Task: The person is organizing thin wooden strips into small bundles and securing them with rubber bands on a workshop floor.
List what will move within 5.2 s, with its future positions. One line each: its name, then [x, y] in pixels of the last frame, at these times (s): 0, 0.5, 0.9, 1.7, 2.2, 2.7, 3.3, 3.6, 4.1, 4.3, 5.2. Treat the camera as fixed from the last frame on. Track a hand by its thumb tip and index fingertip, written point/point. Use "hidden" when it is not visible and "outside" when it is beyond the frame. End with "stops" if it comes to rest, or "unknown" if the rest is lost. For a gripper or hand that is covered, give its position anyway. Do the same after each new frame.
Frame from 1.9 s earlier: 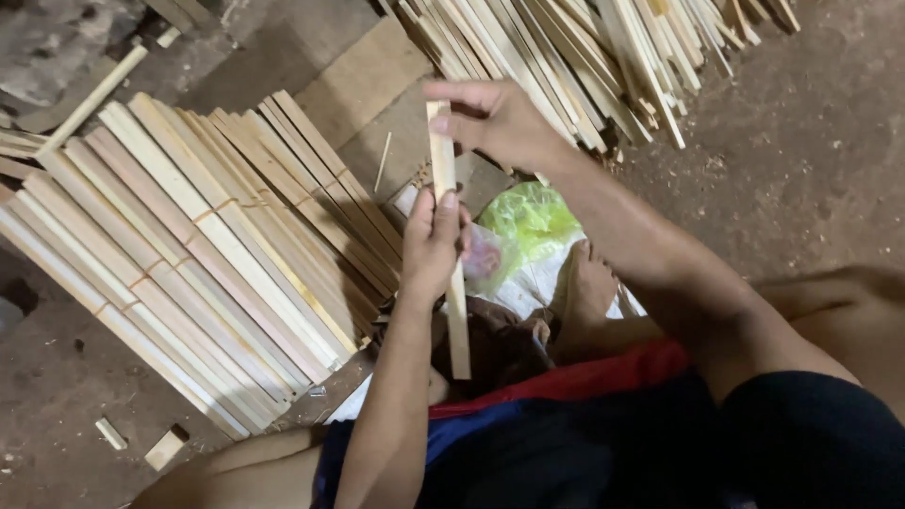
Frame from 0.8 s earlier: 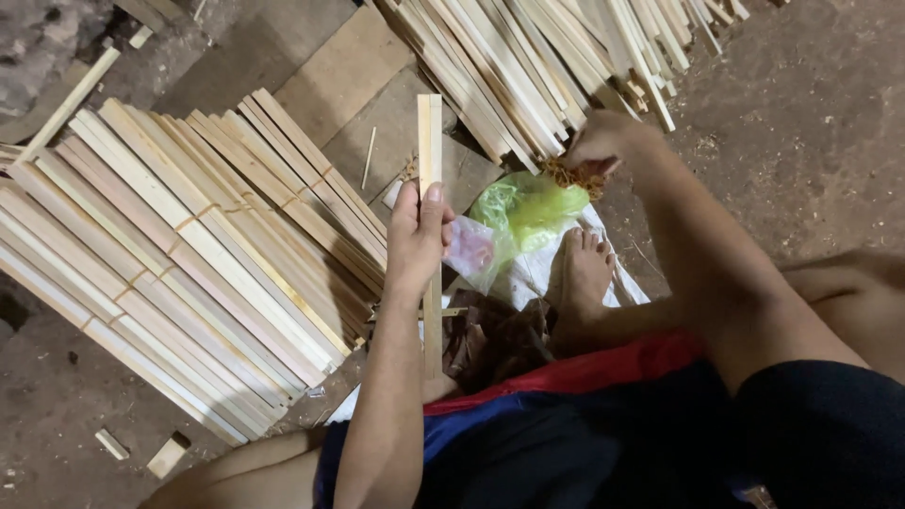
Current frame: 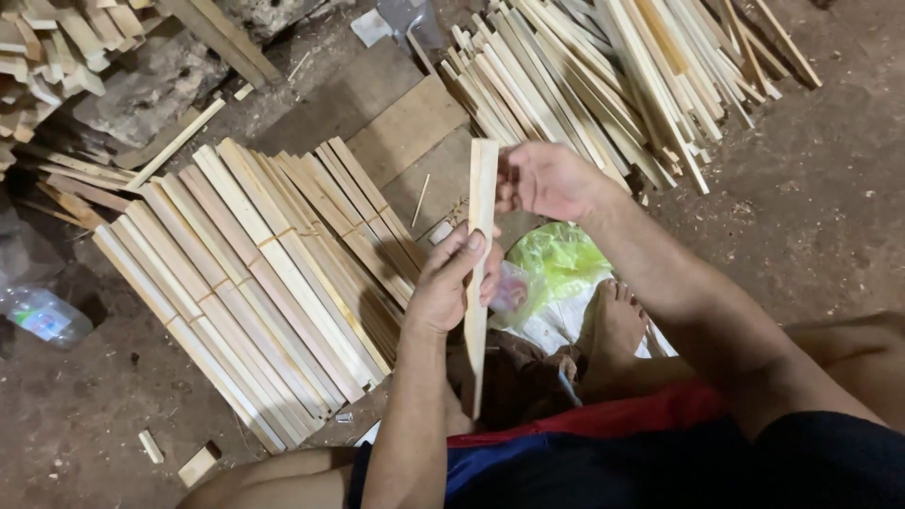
tan wooden strip bundle: [478, 276] [456, 278] [459, 261] [470, 268] [493, 157] [473, 157] [404, 218] [386, 232] [382, 224] stops
orange rubber band: [498, 191] [448, 211] [456, 211] [472, 212] [497, 111] [445, 155] [399, 194] [378, 206] stops
left hand: [477, 236]/[496, 234] [446, 213]/[459, 211] [475, 233]/[478, 231] [480, 228]/[470, 213] [496, 231]/[512, 240] [486, 232]/[500, 246] [424, 253]/[418, 247] [431, 267]/[419, 259] [427, 276]/[420, 269] [427, 271]/[421, 265] [426, 208]/[454, 200]
right hand: [508, 154]/[497, 171] [487, 227]/[478, 231] [530, 79]/[514, 147] [452, 187]/[458, 191] [491, 112]/[480, 127] [464, 130]/[463, 151] [429, 234]/[428, 227] [411, 243]/[410, 231] [398, 221]/[390, 218] [401, 223]/[396, 223] [548, 208]/[559, 199]

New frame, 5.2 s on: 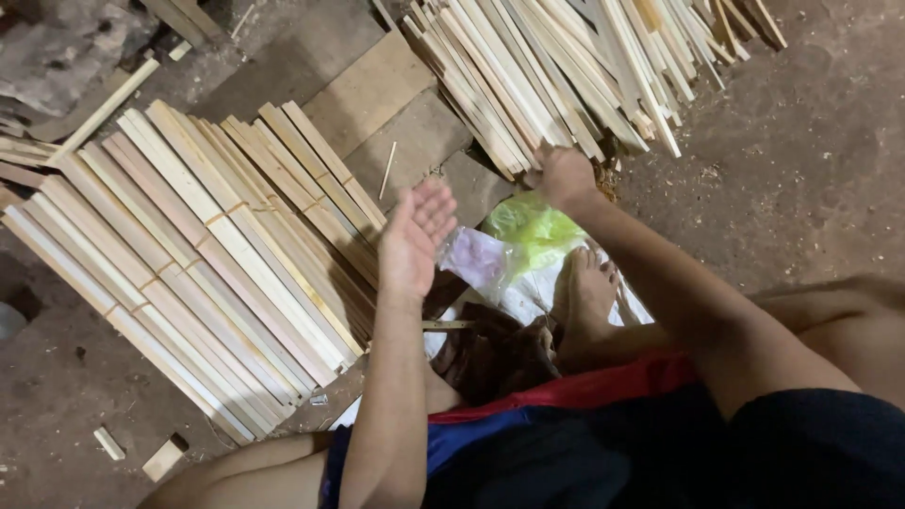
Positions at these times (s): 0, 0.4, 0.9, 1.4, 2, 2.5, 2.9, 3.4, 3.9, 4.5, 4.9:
white wooden strip bundle: hidden [508, 66] [367, 183] [439, 204] [410, 195] [366, 192] [401, 192] [394, 197] [405, 225] [468, 242] [465, 245]
left hand: [402, 189]/[432, 179] [443, 203]/[453, 200] [380, 193]/[378, 178] [452, 214]/[445, 206] [421, 206]/[421, 203] [371, 203]/[371, 200] [413, 207]/[411, 203] [391, 199]/[397, 191] [380, 189]/[392, 182] [474, 201]/[487, 207] [470, 205]/[483, 209]
right hand: [530, 184]/[541, 175] [527, 177]/[531, 165] [474, 275]/[466, 266] [554, 163]/[566, 156] [496, 196]/[494, 182] [474, 291]/[469, 271] [453, 261]/[447, 249] [448, 267]/[435, 253] [453, 290]/[450, 280] [604, 198]/[607, 196] [589, 189]/[584, 187]

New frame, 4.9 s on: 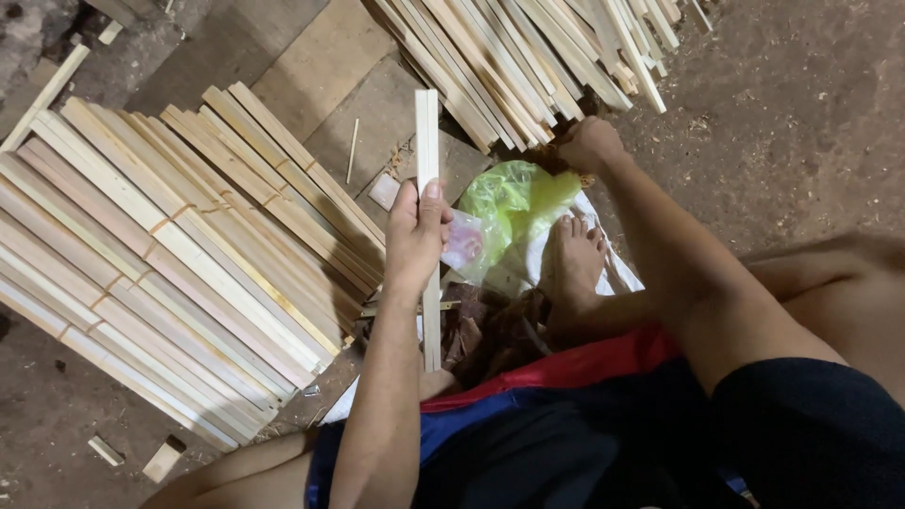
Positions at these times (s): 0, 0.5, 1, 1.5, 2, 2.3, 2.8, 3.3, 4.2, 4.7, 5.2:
white wooden strip bundle: [430, 230] [426, 231] [425, 234] [403, 243] [415, 255] [388, 251] [353, 231] [410, 243] [444, 124] [403, 130] [234, 149]
orange rubber band: hidden hidden [498, 118] [401, 178] [371, 190] [348, 200] [374, 204] [399, 162] [451, 73] [402, 111] [215, 137]
left hand: [429, 187]/[445, 190] [430, 187]/[444, 189] [433, 188]/[437, 178] [394, 184]/[413, 179] [437, 214]/[453, 212] [367, 180]/[373, 179] [344, 179]/[360, 193] [443, 209]/[437, 211] [455, 211]/[467, 224] [431, 205]/[450, 211] [324, 185]/[336, 164]
right hand: [566, 153]/[562, 151] [561, 164]/[553, 159] [508, 116]/[507, 116] [419, 165]/[427, 173] [451, 45]/[447, 68] [394, 211]/[374, 211] [390, 116]/[397, 159] [441, 41]/[439, 77] outside [411, 55]/[398, 57] [388, 248]/[417, 236]

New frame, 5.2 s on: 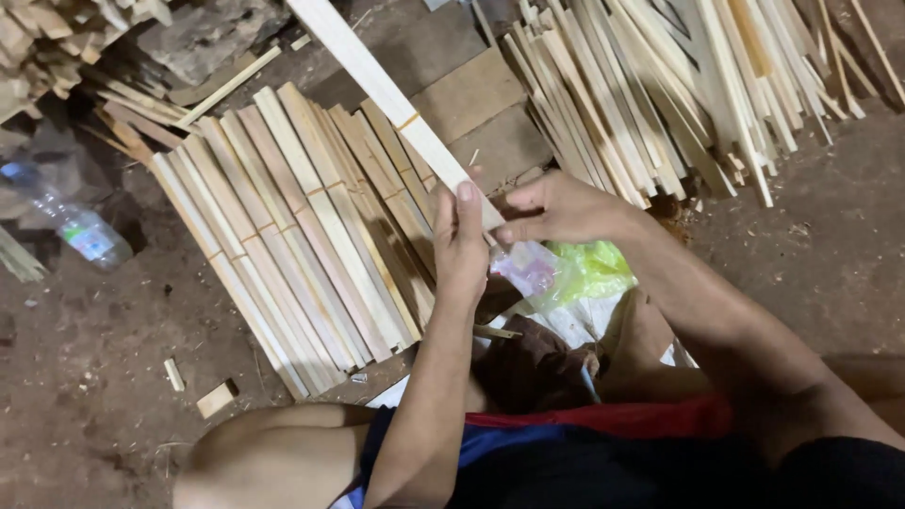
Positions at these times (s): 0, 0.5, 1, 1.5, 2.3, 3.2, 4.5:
white wooden strip bundle: [417, 134] [433, 152] [434, 187] [424, 181] [420, 183] [435, 178] [435, 178]
orange rubber band: [407, 122] [418, 123] [420, 164] [411, 157] [407, 162] [425, 158] [425, 158]
left hand: [460, 184]/[468, 171] [454, 184]/[437, 179] [474, 250]/[469, 237] [474, 252]/[463, 251] [489, 263]/[472, 259] [520, 239]/[508, 225] [449, 196]/[446, 186]
right hand: [498, 250]/[526, 247] [481, 224]/[468, 215] [459, 225]/[457, 212] [448, 219]/[445, 187] [452, 222]/[441, 193] [587, 174]/[584, 172] [493, 272]/[496, 258]

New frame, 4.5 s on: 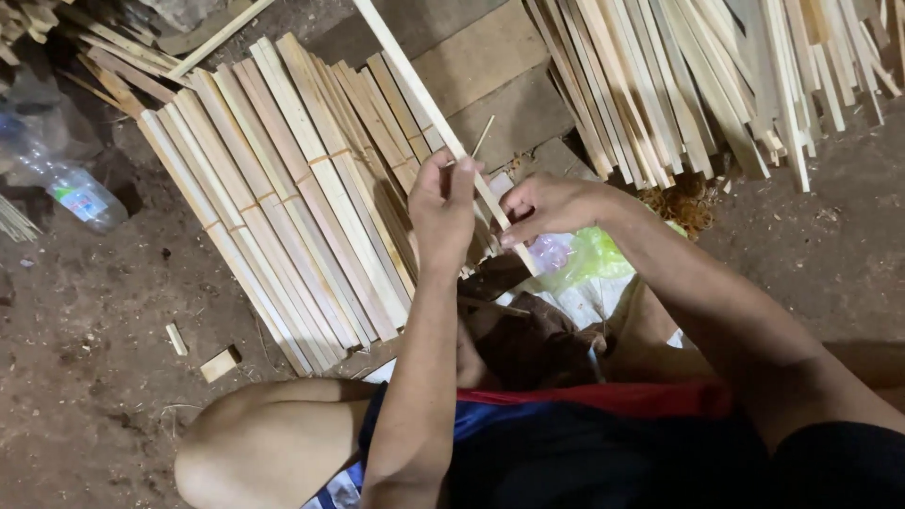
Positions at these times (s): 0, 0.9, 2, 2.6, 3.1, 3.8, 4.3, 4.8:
pinkish wooden strip bundle: [441, 127] [506, 196] [437, 167] [490, 220] [488, 228] [491, 214] [514, 228] [515, 235]
left hand: [463, 162]/[460, 151] [505, 170]/[502, 168] [430, 156]/[429, 144] [424, 147]/[385, 102] [429, 150]/[416, 115] [482, 159]/[497, 165] [520, 173]/[533, 185] [530, 179]/[537, 186]
right hand: [505, 245]/[508, 230] [604, 164]/[608, 156] [547, 280]/[547, 261] [520, 275]/[535, 262] [513, 292]/[526, 273] [581, 187]/[573, 161] [662, 214]/[664, 206] [664, 189]/[670, 189]

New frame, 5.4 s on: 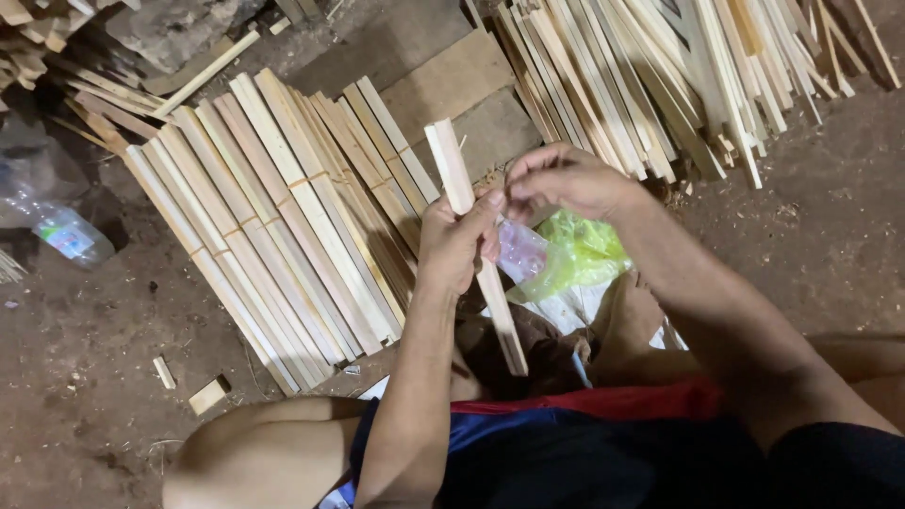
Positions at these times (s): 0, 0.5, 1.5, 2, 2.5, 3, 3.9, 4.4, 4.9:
pinkish wooden strip bundle: [479, 249] [505, 261] [503, 261] [485, 242] [613, 110] [553, 109] [512, 120] [441, 172] [401, 187]
orange rubber band: [501, 201] hidden hidden [485, 200] [642, 61] hidden hidden [432, 155] [386, 165]
left hand: [499, 191]/[489, 198] [554, 252]/[547, 234] [545, 233]/[526, 232] [498, 212]/[479, 189] [538, 227]/[543, 243] [526, 218]/[533, 234] [506, 201]/[521, 222] [469, 233]/[467, 244] [485, 256]/[453, 267]
right hand: [514, 189]/[505, 193] [565, 106]/[545, 114] [599, 56]/[551, 73] [517, 155]/[517, 146] outside [563, 66]/[542, 60] [505, 111]/[497, 124] [456, 197]/[461, 192] [421, 191]/[420, 191]

